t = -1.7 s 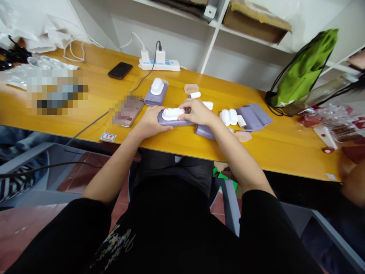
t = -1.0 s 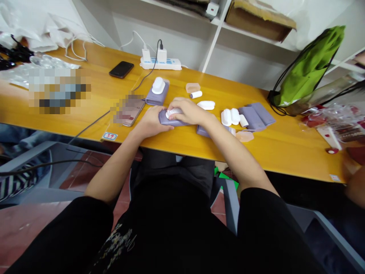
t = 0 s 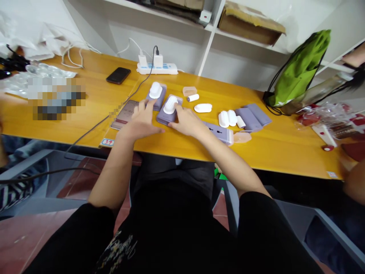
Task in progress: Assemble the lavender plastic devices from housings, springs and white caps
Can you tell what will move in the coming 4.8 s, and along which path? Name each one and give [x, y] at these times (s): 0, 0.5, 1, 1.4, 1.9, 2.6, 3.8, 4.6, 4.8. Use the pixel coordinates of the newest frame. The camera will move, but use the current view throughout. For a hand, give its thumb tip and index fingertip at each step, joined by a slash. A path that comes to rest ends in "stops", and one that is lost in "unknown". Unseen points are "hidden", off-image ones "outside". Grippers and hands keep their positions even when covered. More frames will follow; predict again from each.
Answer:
lavender plastic housing: [169, 112] [171, 102] stops
white oval clip: [171, 104] [171, 94] stops
lavender plastic housing: [216, 133] [216, 133] [209, 132] [191, 131] [188, 131] [188, 130] [186, 131] stops
white oval clip: [203, 108] [203, 108] [206, 109] [195, 118] [185, 122] [186, 122] [182, 127] stops
left hand: [163, 132]/[157, 99] [172, 122]/[168, 100] [193, 139]/[197, 119] [177, 136]/[177, 114] [179, 137]/[178, 114] [180, 138]/[178, 113] [181, 140]/[180, 123] stops
right hand: [170, 124]/[172, 105] [181, 107]/[178, 92] [201, 116]/[199, 110] [187, 125]/[187, 115] [181, 124]/[180, 120] [182, 123]/[180, 119] [176, 129]/[176, 124] [178, 130]/[178, 127] [179, 130]/[179, 127]

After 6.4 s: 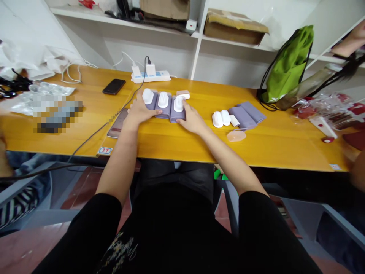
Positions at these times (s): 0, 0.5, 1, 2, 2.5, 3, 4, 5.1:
lavender plastic housing: [242, 118] [242, 118] [242, 118] [239, 114] [239, 114] [239, 114] hidden [190, 122]
white roller head: [186, 97] [186, 97] [197, 102] [215, 111] stops
translucent pink cap: [182, 93] [182, 93] [193, 98] [214, 108] stops
right hand: [178, 120]/[180, 99] [178, 117]/[179, 93] [200, 124]/[206, 101] [237, 123]/[242, 116] [240, 125]/[240, 118] [239, 123]/[241, 113] unknown

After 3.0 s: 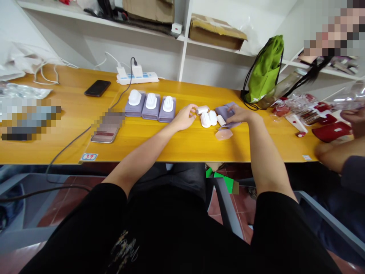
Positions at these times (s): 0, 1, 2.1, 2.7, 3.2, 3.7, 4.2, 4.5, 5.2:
lavender plastic housing: [226, 114] hidden [179, 124] [165, 130] [165, 132] [166, 133] [166, 132] [166, 132] [166, 129]
white roller head: [221, 120] [221, 120] [221, 120] [221, 120] [221, 120] [221, 120] [229, 111] [201, 120] [184, 130]
left hand: [193, 117]/[198, 110] [184, 131]/[192, 129] [171, 143]/[160, 119] [160, 143]/[160, 123] [160, 146]/[162, 123] [165, 147]/[165, 121] [166, 142]/[166, 124] [166, 142]/[165, 122] [164, 140]/[160, 120]

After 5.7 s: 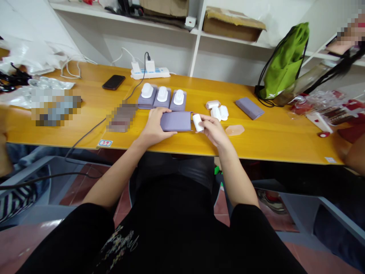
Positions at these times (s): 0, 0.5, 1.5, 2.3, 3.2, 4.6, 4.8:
left hand: [174, 132]/[170, 113] [174, 132]/[171, 113] [174, 133]/[171, 112] [173, 134]/[171, 114] [173, 136]/[175, 116] [176, 137]/[177, 117] [177, 137]/[178, 117]
right hand: [196, 124]/[192, 118] [200, 124]/[195, 119] [190, 123]/[189, 119] [189, 121]/[190, 121] [186, 124]/[190, 129] [225, 122]/[238, 118] [228, 131]/[235, 126]

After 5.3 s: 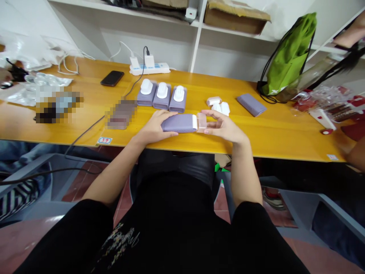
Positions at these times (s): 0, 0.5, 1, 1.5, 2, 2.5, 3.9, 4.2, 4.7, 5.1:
white roller head: [194, 122] [194, 121] [195, 121] [195, 121] [195, 122] [195, 124] [201, 127] [201, 127] [201, 129] hidden
translucent pink cap: [202, 122] [197, 122] [197, 122] [199, 120] [196, 122] [195, 124] [202, 128] [201, 128] [201, 129] [198, 133]
white oval clip: [225, 109] [225, 109] [225, 109] [225, 109] [225, 109] [225, 109] [225, 109] [209, 116] [193, 117] [181, 120]
right hand: [202, 132]/[199, 113] [196, 131]/[194, 113] [198, 131]/[196, 112] [202, 128]/[198, 110] [197, 134]/[193, 112] [193, 137]/[190, 114] [214, 107]/[216, 106] [209, 119]/[209, 113] [193, 113]/[191, 113] [183, 124]/[178, 115]

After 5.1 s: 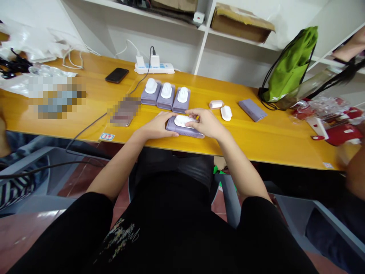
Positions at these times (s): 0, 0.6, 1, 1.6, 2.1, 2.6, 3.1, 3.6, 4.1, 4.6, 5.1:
left hand: [180, 137]/[180, 117] [180, 138]/[179, 118] [180, 137]/[179, 118] [179, 137]/[179, 118] [180, 137]/[180, 117] [182, 134]/[181, 117] [182, 133]/[178, 117] [182, 133]/[180, 119] [180, 137]/[179, 120] [180, 137]/[180, 119] [188, 137]/[181, 116]
right hand: [185, 125]/[181, 115] [182, 125]/[179, 121] [183, 122]/[178, 120] [182, 123]/[178, 120] [185, 130]/[182, 115] [187, 121]/[185, 122] [187, 118]/[186, 122] [184, 121]/[184, 120] [176, 125]/[175, 125] [180, 125]/[178, 127] [194, 124]/[187, 115]

